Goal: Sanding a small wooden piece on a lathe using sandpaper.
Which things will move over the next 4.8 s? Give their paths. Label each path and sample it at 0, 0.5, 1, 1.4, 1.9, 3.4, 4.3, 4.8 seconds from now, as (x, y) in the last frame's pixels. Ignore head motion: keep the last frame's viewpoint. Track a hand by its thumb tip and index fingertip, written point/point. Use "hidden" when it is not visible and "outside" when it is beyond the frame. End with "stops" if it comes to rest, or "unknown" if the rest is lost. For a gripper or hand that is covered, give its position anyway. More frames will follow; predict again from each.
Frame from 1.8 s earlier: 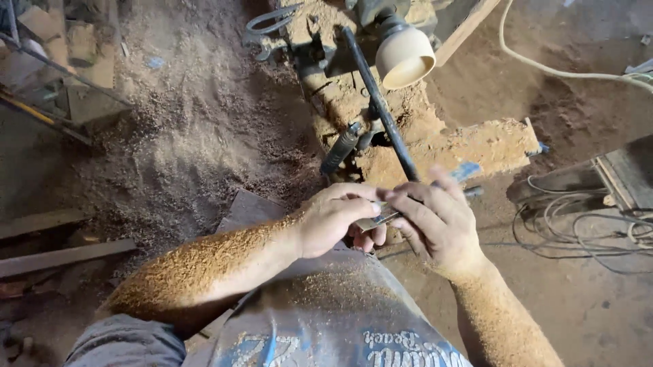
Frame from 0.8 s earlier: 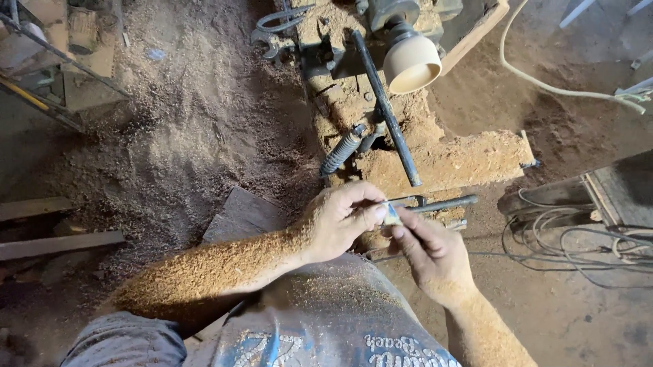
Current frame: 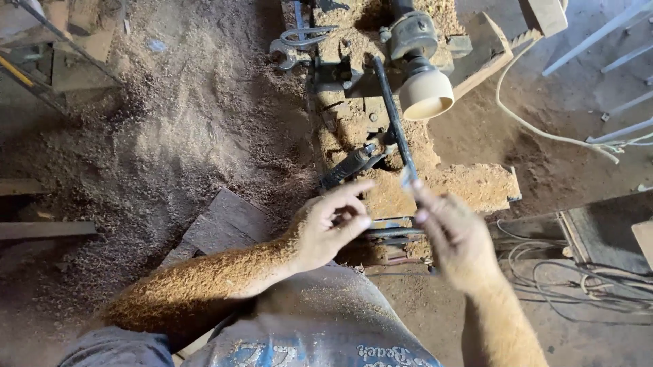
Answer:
blue and tan sandpaper strip: (409, 181) (410, 114) (416, 111) (417, 108) (420, 120) (394, 126) (401, 123) (402, 123)
left hand: (367, 221)/(374, 193) (322, 226)/(334, 214) (316, 215)/(328, 206) (321, 217)/(333, 208) (309, 210)/(320, 203) (383, 130)/(400, 127) (389, 141)/(394, 150) (396, 139)/(402, 149)
right hand: (420, 221)/(413, 188) (415, 136)/(413, 117) (414, 131)/(416, 110) (416, 129)/(414, 109) (417, 137)/(423, 128) (414, 111)/(412, 124) (426, 110)/(417, 123) (428, 112)/(421, 125)

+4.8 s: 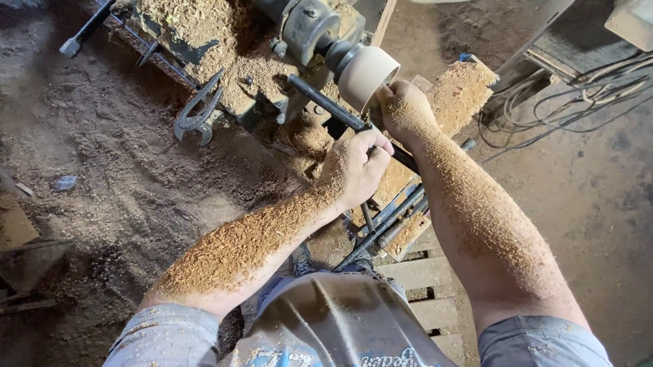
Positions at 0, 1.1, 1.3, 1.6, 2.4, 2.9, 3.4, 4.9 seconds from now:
right hand: (382, 87)/(383, 100) (373, 88)/(373, 102) (376, 90)/(377, 107) (375, 88)/(376, 104) (370, 87)/(372, 108) (372, 95)/(371, 106) (367, 85)/(372, 102) (376, 89)/(377, 103)

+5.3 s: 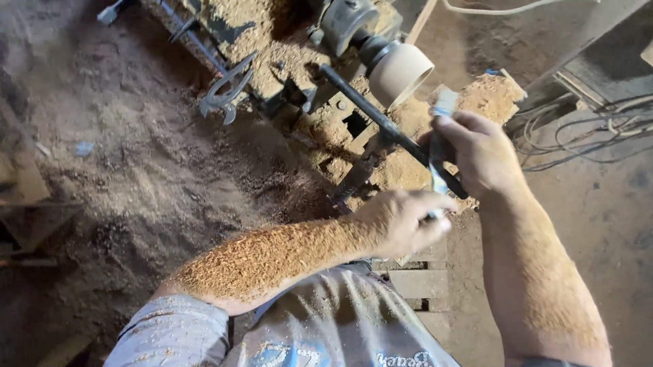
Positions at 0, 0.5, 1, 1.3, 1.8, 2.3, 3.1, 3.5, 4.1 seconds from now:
blue and tan sandpaper strip: (439, 148) (440, 131) (462, 153) (425, 189) (407, 210) (413, 233) (405, 269) (427, 170) (402, 94)
left hand: (442, 220)/(459, 207) (407, 243)/(424, 221) (347, 244)/(354, 233) (387, 228)/(385, 221) (344, 182)/(352, 186) (348, 223)/(356, 229) (373, 229)/(377, 222) (366, 220)/(373, 210) (344, 236)/(353, 228)
right hand: (439, 119)/(432, 125) (443, 126)/(442, 119) (457, 128)/(443, 118) (441, 201)/(418, 191) (460, 236)/(453, 215) (433, 257)/(440, 218) (401, 275)/(376, 228) (436, 198)/(425, 157) (411, 116)/(405, 90)

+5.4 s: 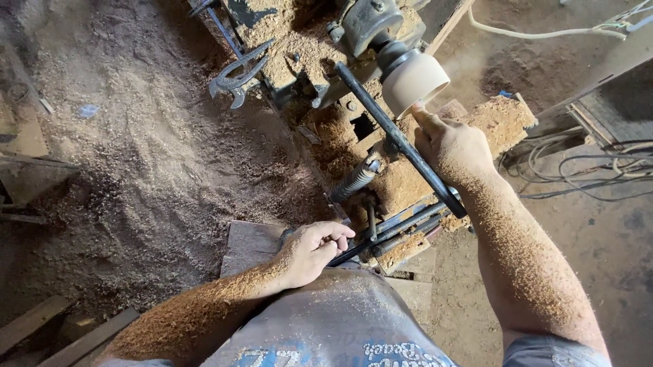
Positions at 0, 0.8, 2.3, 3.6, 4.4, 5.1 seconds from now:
blue and tan sandpaper strip: (418, 105) (415, 108) (413, 102) (421, 106) (421, 105) (478, 210)
left hand: (332, 245)/(351, 238) (334, 252)/(355, 244) (356, 249)/(378, 243) (337, 259)/(359, 251) (337, 257)/(359, 249) (336, 251)/(355, 242)
right hand: (420, 134)/(418, 108) (415, 130)/(418, 120) (415, 123)/(413, 106) (414, 135)/(416, 123) (415, 137)/(415, 127) (444, 156)/(434, 127)

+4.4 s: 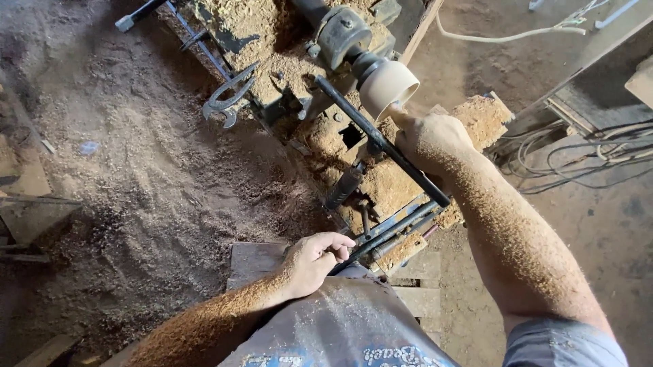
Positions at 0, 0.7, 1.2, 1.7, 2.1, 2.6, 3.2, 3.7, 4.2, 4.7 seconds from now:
blue and tan sandpaper strip: (395, 106) (458, 195) (389, 168) (402, 146) (392, 134) (384, 131) (384, 130) (386, 129) stops
left hand: (333, 256)/(354, 247) (330, 249)/(348, 239) (435, 201)/(434, 192) (404, 159)/(411, 180) (399, 146)/(400, 166) (390, 137)/(395, 157) (393, 136)/(395, 156) (393, 137)/(396, 157) (395, 142)/(396, 161) (398, 143)/(397, 162)
right hand: (393, 135)/(393, 127) (421, 149)/(410, 125) (433, 150)/(427, 146) (415, 143)/(416, 125) (398, 129)/(399, 108) (399, 128)/(392, 105) (395, 131)/(392, 105) (397, 134)/(392, 105) (401, 132)/(400, 103) (397, 133)/(399, 105)

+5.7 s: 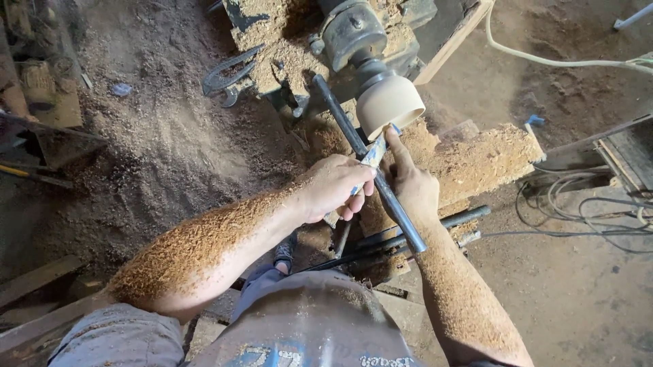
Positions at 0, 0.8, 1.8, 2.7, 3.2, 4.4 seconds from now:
left hand: (375, 172)/(369, 192) (374, 173)/(369, 192) (374, 168)/(371, 188) (373, 168)/(371, 188) (373, 168)/(372, 188) (342, 179)/(354, 146)
right hand: (384, 164)/(396, 130) (389, 157)/(396, 128) (384, 156)/(391, 127) (383, 150)/(391, 128) (386, 156)/(390, 124) (401, 144)/(415, 143)

